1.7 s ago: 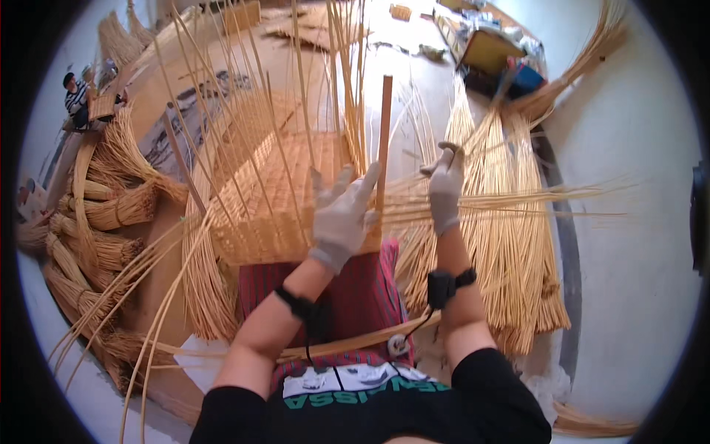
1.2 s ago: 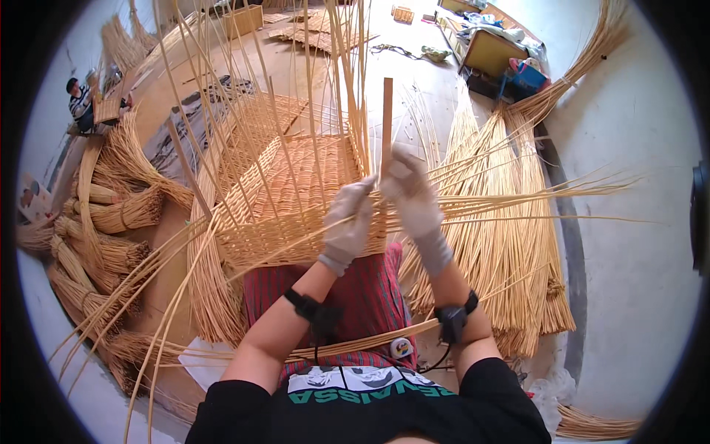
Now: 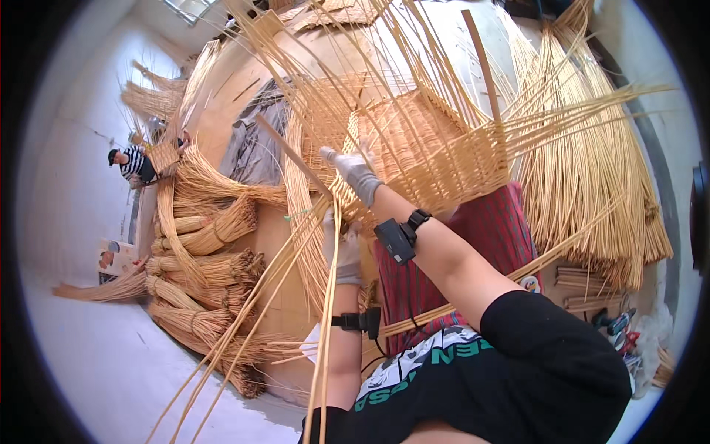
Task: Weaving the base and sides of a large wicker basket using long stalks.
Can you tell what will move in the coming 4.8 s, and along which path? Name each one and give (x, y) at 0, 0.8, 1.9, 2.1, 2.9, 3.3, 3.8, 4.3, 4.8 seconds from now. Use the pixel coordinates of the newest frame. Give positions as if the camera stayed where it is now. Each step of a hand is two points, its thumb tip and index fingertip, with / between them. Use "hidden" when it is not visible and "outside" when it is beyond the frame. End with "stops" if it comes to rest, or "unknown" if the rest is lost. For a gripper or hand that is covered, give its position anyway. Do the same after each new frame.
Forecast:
partly woven wicker basket: (419, 155) (408, 163) (389, 159) (401, 159) (388, 161) (389, 161) (386, 164) (384, 168) (396, 169)
left hand: (355, 226)/(333, 207) (343, 230)/(334, 220) (376, 195)/(366, 182) (367, 187)/(366, 188) (379, 171)/(361, 165) (408, 163)/(408, 171) (411, 161)/(407, 173) (405, 173)/(380, 158) (440, 217)/(436, 189)
right hand: (321, 153)/(366, 142) (271, 159)/(266, 147) (414, 159)/(414, 144) (335, 136)/(314, 109) (458, 144)/(457, 139) (430, 131)/(426, 110) (476, 128)/(471, 115) (476, 158)/(467, 159) (520, 246)/(479, 224)

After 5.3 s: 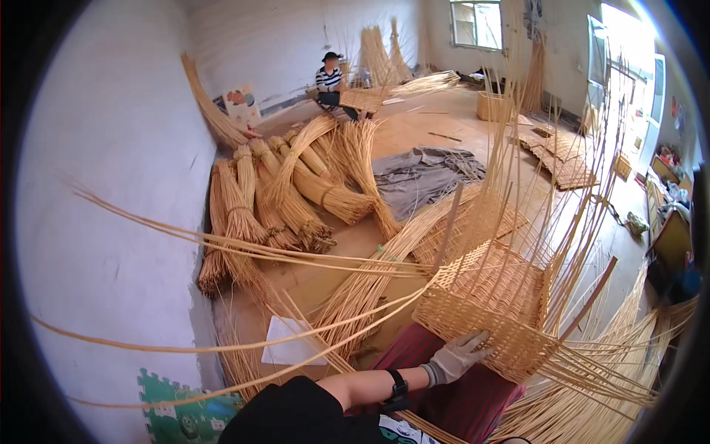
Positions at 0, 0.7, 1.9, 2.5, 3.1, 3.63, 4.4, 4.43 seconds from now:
partly woven wicker basket: (490, 309) (496, 306) (491, 301) (487, 301) (490, 297) (509, 310) (499, 304) (501, 304)
left hand: (473, 364)/(493, 346) (472, 360)/(493, 348) (497, 335)/(512, 315) (534, 330)/(525, 327) (527, 313)/(515, 317) (422, 296)/(421, 293) (427, 291)/(433, 288) (426, 291)/(433, 287)
right hand: (546, 410)/(537, 384) (578, 441)/outside (552, 343)/(558, 335) (569, 354)/(572, 350) (568, 354)/(573, 349) (528, 338)/(546, 324) (398, 301)/(405, 296) (398, 298)/(406, 293)

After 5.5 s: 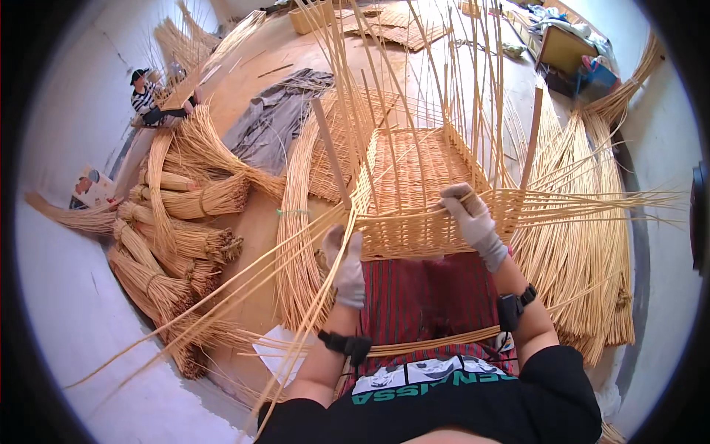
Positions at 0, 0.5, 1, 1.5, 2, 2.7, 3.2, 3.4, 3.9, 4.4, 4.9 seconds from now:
partly woven wicker basket: (424, 194) (417, 193) (434, 195) (429, 194) (422, 193) (418, 193) (422, 195) (431, 193) (423, 193) (444, 196) (444, 199)
left hand: (355, 237)/(342, 227) (378, 215)/(356, 199) (379, 205)/(364, 195) (392, 221)/(391, 215) (406, 196)/(401, 204) (442, 190)/(434, 189) (447, 176)/(429, 166) (477, 172)/(467, 162) (482, 184)/(475, 187) (365, 225)/(361, 215) (356, 239)/(359, 223)
right hand: (450, 197)/(443, 195) (442, 207)/(440, 202) (388, 129)/(384, 94) (467, 208)/(467, 207) (465, 181)/(470, 162) (463, 154)/(459, 133) (481, 199)/(476, 186) (542, 183)/(548, 179) (557, 161)/(563, 146) (509, 198)/(508, 187) (371, 306)/(339, 305)

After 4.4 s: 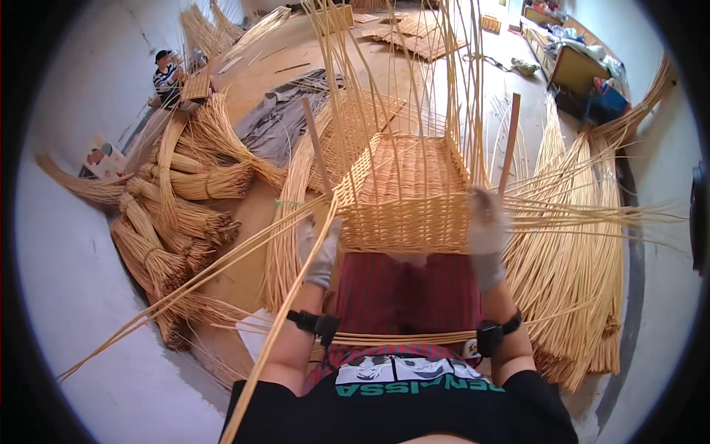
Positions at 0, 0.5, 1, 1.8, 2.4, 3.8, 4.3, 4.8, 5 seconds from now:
partly woven wicker basket: (408, 195) (405, 196) (385, 194) (402, 194) (395, 198) (392, 195) (391, 193) (397, 190) (399, 188)
left hand: (334, 219)/(332, 209) (319, 229)/(324, 215) (351, 202)/(355, 188) (361, 186)/(355, 183) (404, 192)/(384, 168) (444, 189)/(436, 187) (299, 225)/(308, 228) (334, 194)/(324, 171) (316, 192)/(319, 174)
right hand: (473, 200)/(473, 189) (326, 293)/(295, 288) (398, 186)/(402, 174) (430, 225)/(427, 220) (392, 158)/(402, 136) (496, 215)/(502, 198) (318, 280)/(306, 261) (303, 316)/(315, 309) (403, 207)/(391, 219)

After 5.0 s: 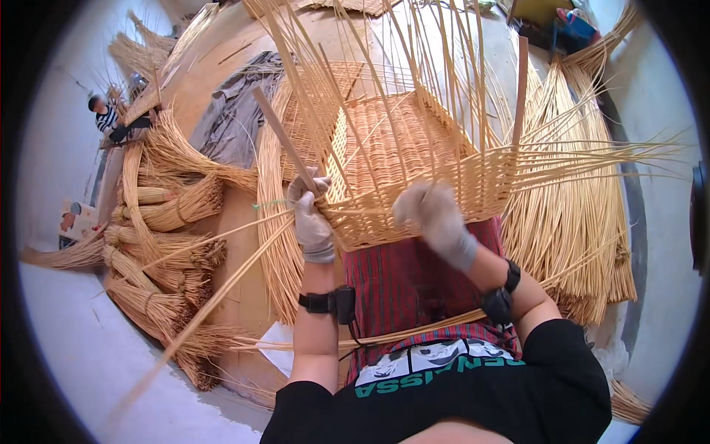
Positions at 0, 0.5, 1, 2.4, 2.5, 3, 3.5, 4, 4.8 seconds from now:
partly woven wicker basket: (408, 172) (390, 172) (410, 173) (412, 170) (408, 171) (420, 172) (420, 168) (418, 170) (431, 174)
left hand: (309, 194)/(308, 171) (353, 204)/(322, 184) (345, 186)/(327, 185) (429, 160)/(417, 161) (430, 165)/(412, 153) (473, 182)/(492, 150) (448, 168)/(449, 152) (453, 206)/(462, 190) (344, 226)/(325, 206)
right hand: (421, 197)/(409, 213) (413, 178)/(409, 172) (326, 114)/(316, 69) (487, 121)/(482, 107) (515, 149)/(508, 141) (571, 127)/(568, 111) (500, 145)/(501, 131) (520, 131)/(539, 120) (310, 140)/(315, 135)

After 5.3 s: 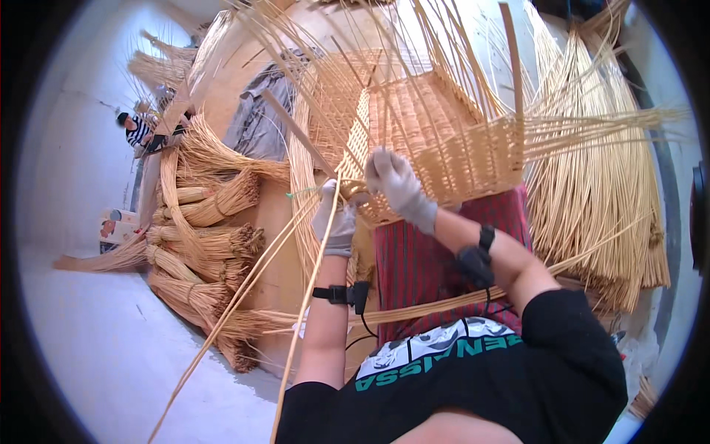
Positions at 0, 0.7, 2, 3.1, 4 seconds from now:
partly woven wicker basket: (430, 147) (428, 141) (422, 143) (404, 147) (416, 141)
left hand: (350, 195)/(337, 182) (379, 156)/(378, 161) (476, 157)/(468, 111) (310, 238)/(316, 213) (314, 192)/(330, 177)
right hand: (366, 156)/(363, 167) (386, 105)/(374, 94) (472, 73)/(460, 48) (320, 282)/(290, 270) (300, 228)/(311, 221)

